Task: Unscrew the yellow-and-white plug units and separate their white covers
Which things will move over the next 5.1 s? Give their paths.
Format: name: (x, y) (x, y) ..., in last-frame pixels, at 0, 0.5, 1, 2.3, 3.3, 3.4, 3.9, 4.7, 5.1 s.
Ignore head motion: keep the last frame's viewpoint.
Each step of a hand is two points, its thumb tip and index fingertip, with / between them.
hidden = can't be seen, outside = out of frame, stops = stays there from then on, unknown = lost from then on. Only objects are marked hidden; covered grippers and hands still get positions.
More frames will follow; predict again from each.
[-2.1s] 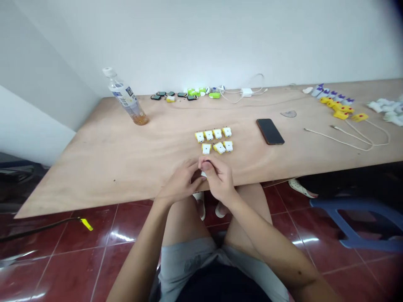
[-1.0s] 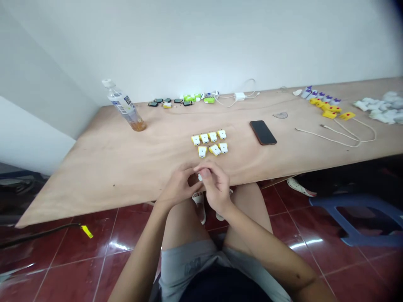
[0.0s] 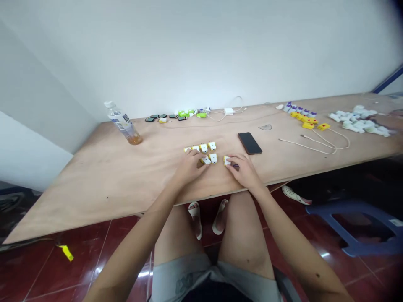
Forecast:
yellow-and-white plug unit: (227, 160) (220, 159) stops
small purple-and-red screwdriver: hidden (228, 162) (241, 143) (221, 130) stops
left hand: (208, 164)/(208, 158) (195, 168)/(200, 160) (178, 148)/(177, 146) (154, 125)/(153, 138) (149, 121)/(151, 138) (149, 121)/(151, 139) (152, 123)/(152, 138) (160, 124)/(155, 137) (186, 149)/(180, 149)
right hand: (228, 165)/(225, 162) (222, 162)/(217, 155) (239, 126)/(234, 129) (223, 118)/(222, 128) (222, 118)/(222, 129) (223, 117)/(222, 129) (221, 118)/(222, 128) (221, 117)/(221, 129) (216, 121)/(218, 129)

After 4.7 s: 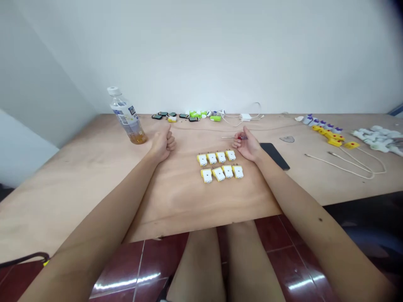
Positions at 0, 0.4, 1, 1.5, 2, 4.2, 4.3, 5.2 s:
yellow-and-white plug unit: (207, 175) (207, 175) (205, 175) (201, 183) (193, 185) hidden hidden (196, 176)
small purple-and-red screwdriver: (241, 138) (239, 136) (240, 136) (241, 139) (217, 127) (198, 160) (195, 161) (195, 161)
left hand: (172, 122)/(163, 137) (203, 157)/(195, 155) (203, 183)/(205, 172) (201, 191)/(204, 184) (188, 189)/(190, 181) unknown
right hand: (244, 122)/(241, 135) (238, 126)/(239, 135) (243, 122)/(235, 131) (249, 119)/(243, 136) (228, 104)/(224, 127) (191, 139)/(189, 157) (188, 144)/(190, 156) (187, 159)/(185, 151)

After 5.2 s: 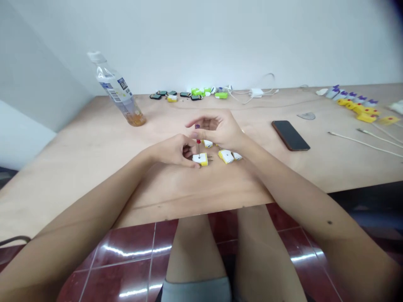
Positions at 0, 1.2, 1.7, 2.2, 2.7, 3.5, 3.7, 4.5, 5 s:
right hand: (188, 136)/(186, 128) (196, 135)/(187, 135) (194, 135)/(187, 128) (192, 130)/(186, 123) (192, 129)/(187, 119) (193, 126)/(187, 118) (193, 127)/(188, 119) (193, 124)/(184, 118) (192, 126)/(183, 118)

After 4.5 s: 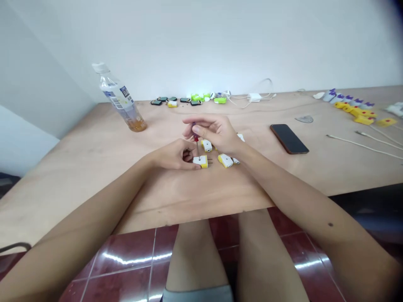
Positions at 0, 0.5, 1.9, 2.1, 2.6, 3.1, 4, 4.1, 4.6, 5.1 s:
yellow-and-white plug unit: (200, 161) (201, 161) (200, 162) (201, 162) (200, 161) (199, 171) stops
white plug cover: hidden hidden hidden hidden hidden (197, 169) (162, 162) stops
small purple-and-red screwdriver: (196, 138) (197, 139) (192, 135) (194, 134) (207, 138) hidden hidden hidden hidden hidden
left hand: (201, 169)/(192, 162) (201, 169)/(194, 162) (200, 168)/(194, 163) (200, 168)/(194, 162) (200, 168)/(191, 163) (200, 177)/(200, 170) (167, 165)/(167, 160) (165, 166)/(166, 160) (162, 166)/(161, 158) (162, 166)/(164, 157)
right hand: (192, 130)/(184, 125) (192, 132)/(183, 124) (190, 135)/(184, 124) (189, 134)/(185, 124) (199, 145)/(191, 127) (200, 177)/(192, 158) (208, 172)/(195, 161) (208, 170)/(194, 161) (207, 173)/(194, 163) (204, 174)/(194, 164)

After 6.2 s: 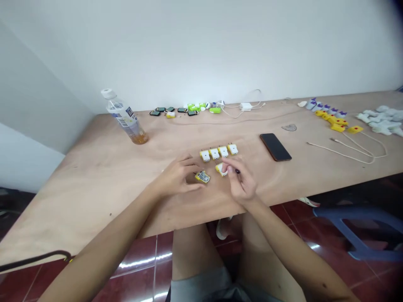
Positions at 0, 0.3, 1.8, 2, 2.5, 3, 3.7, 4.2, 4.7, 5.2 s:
small purple-and-red screwdriver: (234, 171) (225, 169) hidden (206, 162) (209, 169) (209, 172) (212, 167) (213, 168) hidden hidden
right hand: (230, 171)/(222, 161) (225, 162)/(217, 160) (197, 151)/(206, 169) (198, 149)/(201, 162) (213, 168)/(213, 173) (207, 170)/(209, 174) (214, 170)/(217, 174) (213, 175)/(216, 179) (208, 172)/(216, 178) (204, 172)/(212, 173)

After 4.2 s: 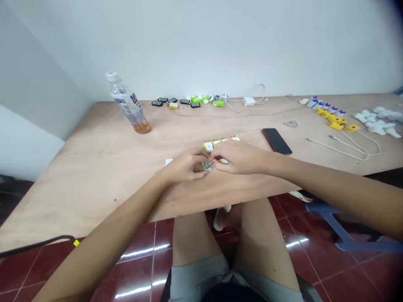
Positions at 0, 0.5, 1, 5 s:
right hand: (218, 164)/(221, 168) (213, 161)/(221, 167) (209, 161)/(217, 163) (214, 162)/(219, 167)

